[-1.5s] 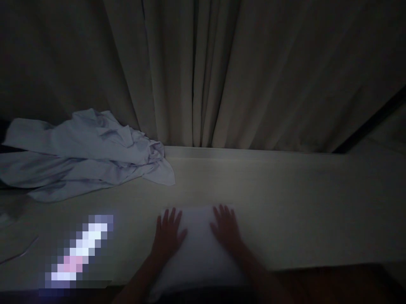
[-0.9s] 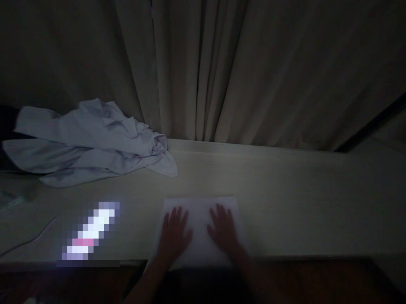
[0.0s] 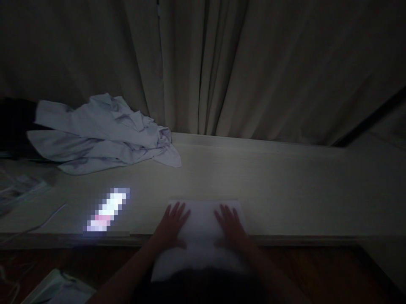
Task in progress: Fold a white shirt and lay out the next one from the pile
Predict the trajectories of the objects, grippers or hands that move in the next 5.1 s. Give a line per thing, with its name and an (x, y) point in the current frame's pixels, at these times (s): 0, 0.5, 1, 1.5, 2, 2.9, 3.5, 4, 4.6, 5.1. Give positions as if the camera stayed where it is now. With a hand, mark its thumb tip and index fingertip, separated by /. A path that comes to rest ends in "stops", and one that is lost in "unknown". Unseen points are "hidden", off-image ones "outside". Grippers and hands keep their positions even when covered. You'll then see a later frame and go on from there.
folded white shirt: (202, 236) (201, 229) (201, 227) (202, 228) (203, 225) (205, 208) stops
left hand: (183, 242)/(190, 212) (187, 237)/(190, 212) (177, 238)/(185, 215) (177, 233)/(183, 214) (185, 214)/(184, 201) (163, 218)/(163, 221) (160, 254)/(163, 246) (158, 227)/(158, 228) (162, 215)/(163, 216) (158, 223)/(162, 221)

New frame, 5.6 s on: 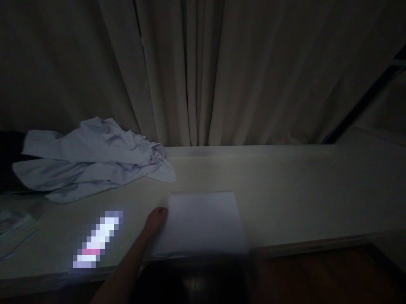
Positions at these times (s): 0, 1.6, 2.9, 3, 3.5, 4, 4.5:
left hand: (166, 210)/(168, 212) (169, 199)/(170, 200) unknown

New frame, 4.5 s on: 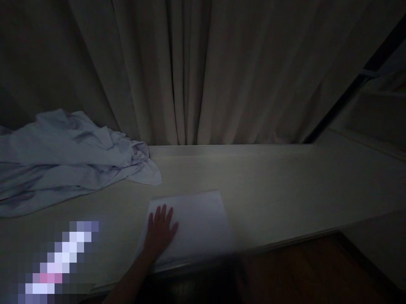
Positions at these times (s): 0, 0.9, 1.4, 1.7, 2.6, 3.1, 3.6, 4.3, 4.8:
left hand: (175, 222)/(171, 209) (177, 223)/(172, 207) (160, 261)/(160, 241) (151, 272)/(150, 251) (140, 289)/(138, 266) (135, 294)/(134, 271) (136, 290)/(130, 271) stops
right hand: (242, 271)/(237, 258) (202, 201)/(207, 190) (203, 226)/(202, 211) (216, 241)/(214, 226) (238, 294)/(231, 274) stops

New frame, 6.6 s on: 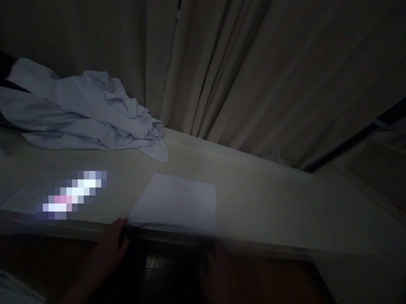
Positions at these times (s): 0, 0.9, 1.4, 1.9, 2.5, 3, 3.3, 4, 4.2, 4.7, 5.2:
folded white shirt: (178, 203) (178, 203) (178, 203) (178, 203) (178, 203) (179, 205) (179, 204) (187, 208) (188, 213) (205, 202) (239, 203)
right hand: (208, 266)/(208, 250) (210, 267)/(208, 252) (209, 266)/(208, 253) (208, 265)/(207, 252) (209, 265)/(208, 251) (212, 256)/(211, 244) (201, 237)/(200, 225) (210, 235)/(207, 223) (182, 230)/(182, 219) (180, 228)/(176, 216) (235, 216)/(235, 212)

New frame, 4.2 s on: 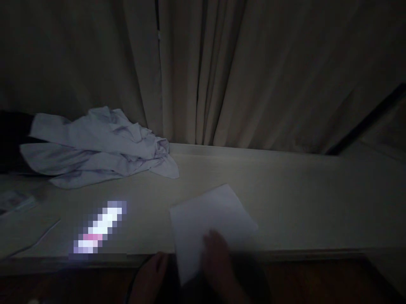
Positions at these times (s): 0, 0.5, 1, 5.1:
folded white shirt: (211, 228) (224, 213) (261, 206) (326, 218)
left hand: (168, 259)/(173, 259) (154, 283)/(162, 264) (157, 280)/(164, 263) outside/(229, 288)
right hand: (208, 250)/(206, 238) (206, 246)/(199, 234) (262, 224)/(261, 219) (255, 244)/(257, 235)

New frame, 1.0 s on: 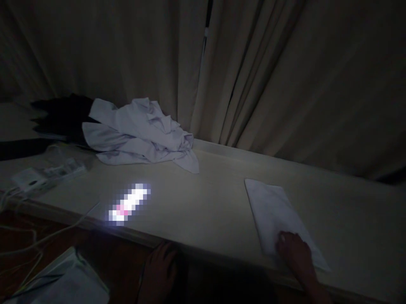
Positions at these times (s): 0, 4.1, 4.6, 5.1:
folded white shirt: (282, 222) (372, 257) stops
loose white shirt: hidden (258, 244) (261, 254) (252, 230)
left hand: (169, 266)/(177, 253) outside/(244, 299) (271, 269)/(264, 259) (185, 202)/(184, 201)
right hand: (281, 242)/(280, 235) (274, 261)/(274, 251) (283, 293)/(273, 273) (357, 254)/(356, 246)

